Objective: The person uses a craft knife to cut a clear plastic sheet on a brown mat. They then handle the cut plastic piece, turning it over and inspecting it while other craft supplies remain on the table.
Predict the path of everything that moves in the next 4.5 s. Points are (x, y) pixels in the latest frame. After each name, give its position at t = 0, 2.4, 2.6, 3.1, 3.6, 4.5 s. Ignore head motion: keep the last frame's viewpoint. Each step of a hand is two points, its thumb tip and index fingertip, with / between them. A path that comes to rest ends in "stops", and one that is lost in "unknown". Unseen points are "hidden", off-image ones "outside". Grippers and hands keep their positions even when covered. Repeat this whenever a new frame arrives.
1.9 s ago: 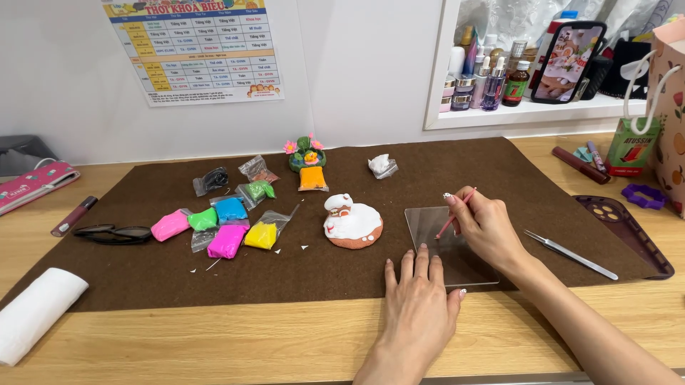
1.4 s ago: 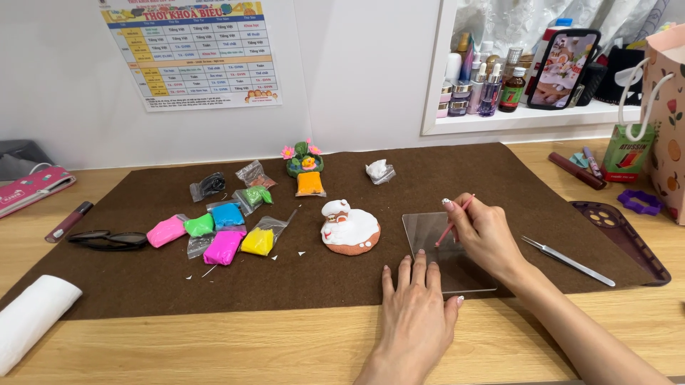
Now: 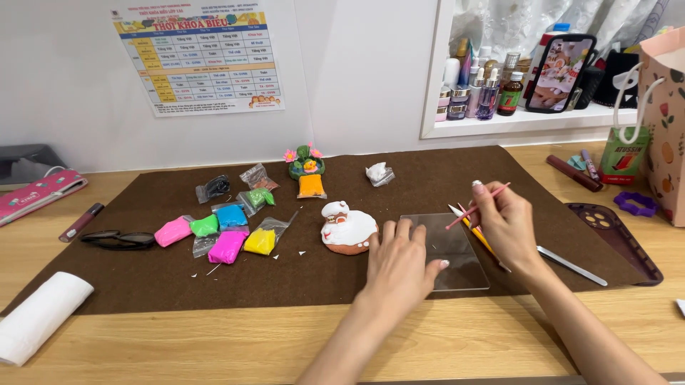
thin pink sculpting tool: (477, 205) (519, 240) stops
maroon lipstick tube with dark cap: (81, 222) (131, 189) (303, 234) (442, 206) (429, 227) (429, 224)
left hand: (444, 262)/(423, 234) (119, 193)/(150, 193) (284, 216)/(289, 239) (440, 286)/(424, 240) (434, 316)/(424, 276) (433, 319)/(423, 278)
right hand: (477, 186)/(474, 211) (457, 282)/(451, 247) (361, 283)/(363, 225) (437, 216)/(441, 217) (427, 233)/(438, 237) (427, 231)/(436, 233)

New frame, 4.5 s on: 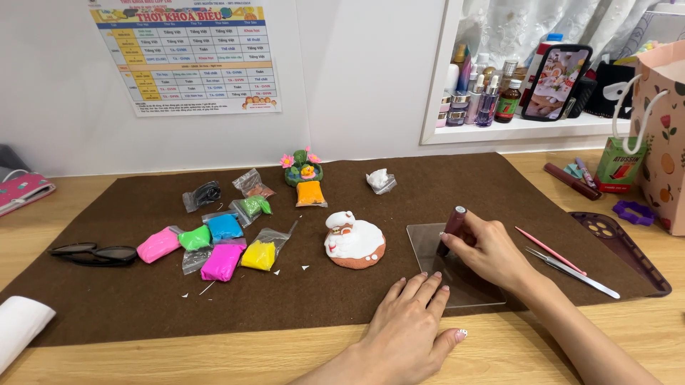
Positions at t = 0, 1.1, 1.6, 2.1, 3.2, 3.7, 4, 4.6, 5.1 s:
maroon lipstick tube with dark cap: (452, 231) (461, 232) (455, 235) (463, 234) (455, 238) (462, 229) (464, 227) (500, 234) (505, 253)
left hand: (463, 332)/(445, 287) (463, 332)/(445, 287) (463, 334)/(445, 288) (463, 334)/(446, 287) (464, 334)/(446, 287) (464, 333)/(446, 287) (464, 332)/(447, 287) (496, 255)/(482, 215) (498, 265)/(498, 263)
right hand: (445, 238)/(454, 239) (454, 237)/(462, 241) (450, 242)/(455, 243) (456, 238)/(461, 242) (450, 248)/(458, 247) (454, 230)/(461, 237) (459, 226)/(460, 232) (503, 224)/(496, 227) (513, 240)/(502, 253)

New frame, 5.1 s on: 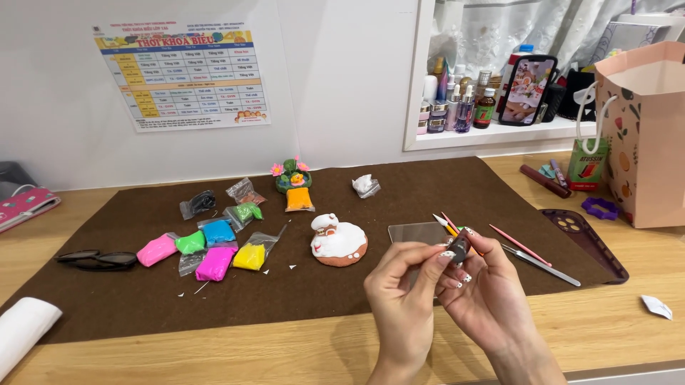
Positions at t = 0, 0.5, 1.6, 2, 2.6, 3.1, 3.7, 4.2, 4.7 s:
maroon lipstick tube with dark cap: (461, 246) (496, 257) (525, 281) (524, 282) (560, 270) (542, 221) (505, 222) (500, 227) (500, 227)
left hand: (444, 253)/(444, 252) (384, 258)/(399, 284) (395, 278)/(412, 295) (394, 283)/(404, 315) (411, 282)/(435, 305) (443, 261)/(445, 267) (449, 260)/(450, 263) (445, 252)/(459, 251) (445, 269)/(458, 262)
right hand: (468, 234)/(457, 246) (502, 247)/(486, 254) (531, 272)/(544, 279) (529, 273)/(542, 279) (570, 263)/(545, 262) (532, 222)/(546, 227) (506, 233)/(503, 220) (465, 260)/(457, 242) (451, 258)/(450, 259)

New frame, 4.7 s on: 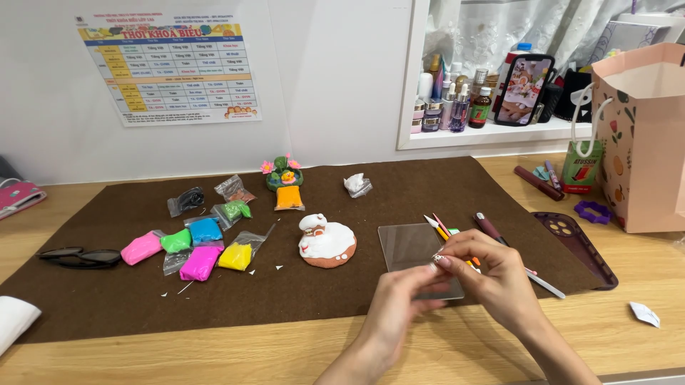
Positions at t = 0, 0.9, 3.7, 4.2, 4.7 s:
clear plastic sheet: (417, 256) (417, 318) (504, 366) (504, 372) (502, 326)
left hand: (434, 274)/(448, 267) (404, 347)/(410, 344) unknown
right hand: (441, 263)/(439, 263) (439, 329)/(414, 296) outside outside (565, 379)/(559, 364)

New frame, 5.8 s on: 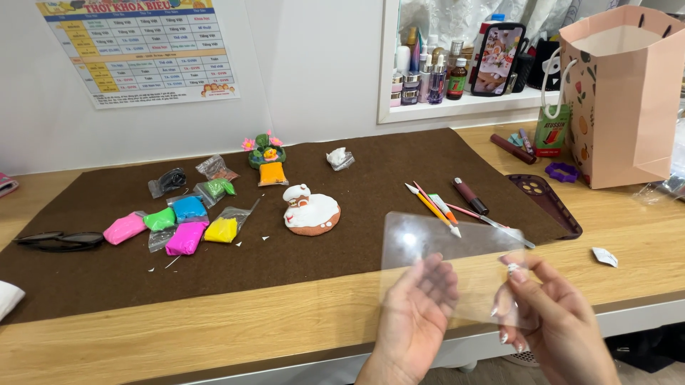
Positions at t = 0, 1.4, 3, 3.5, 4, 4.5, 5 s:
clear plastic sheet: (454, 272) (502, 333) hidden (491, 336) (489, 340) (487, 344) (528, 341)
left hand: (421, 263)/(438, 258) (401, 263)/(411, 213) (305, 281)/(315, 267) stops
right hand: (514, 278)/(505, 267) (559, 356)/(553, 331) unknown

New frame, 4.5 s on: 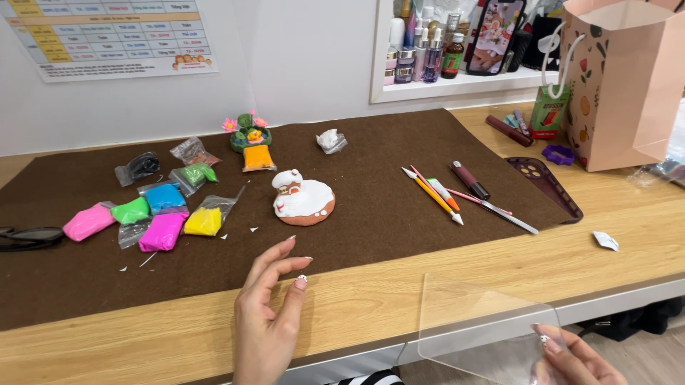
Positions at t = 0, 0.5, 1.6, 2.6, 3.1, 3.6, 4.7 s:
clear plastic sheet: (487, 332) (528, 327) (506, 314) (508, 313) (511, 318) (514, 322) (521, 338)
right hand: (545, 346)/(535, 328) (589, 347)/(578, 327) (562, 327)/(549, 314) (564, 325)/(551, 311) unknown

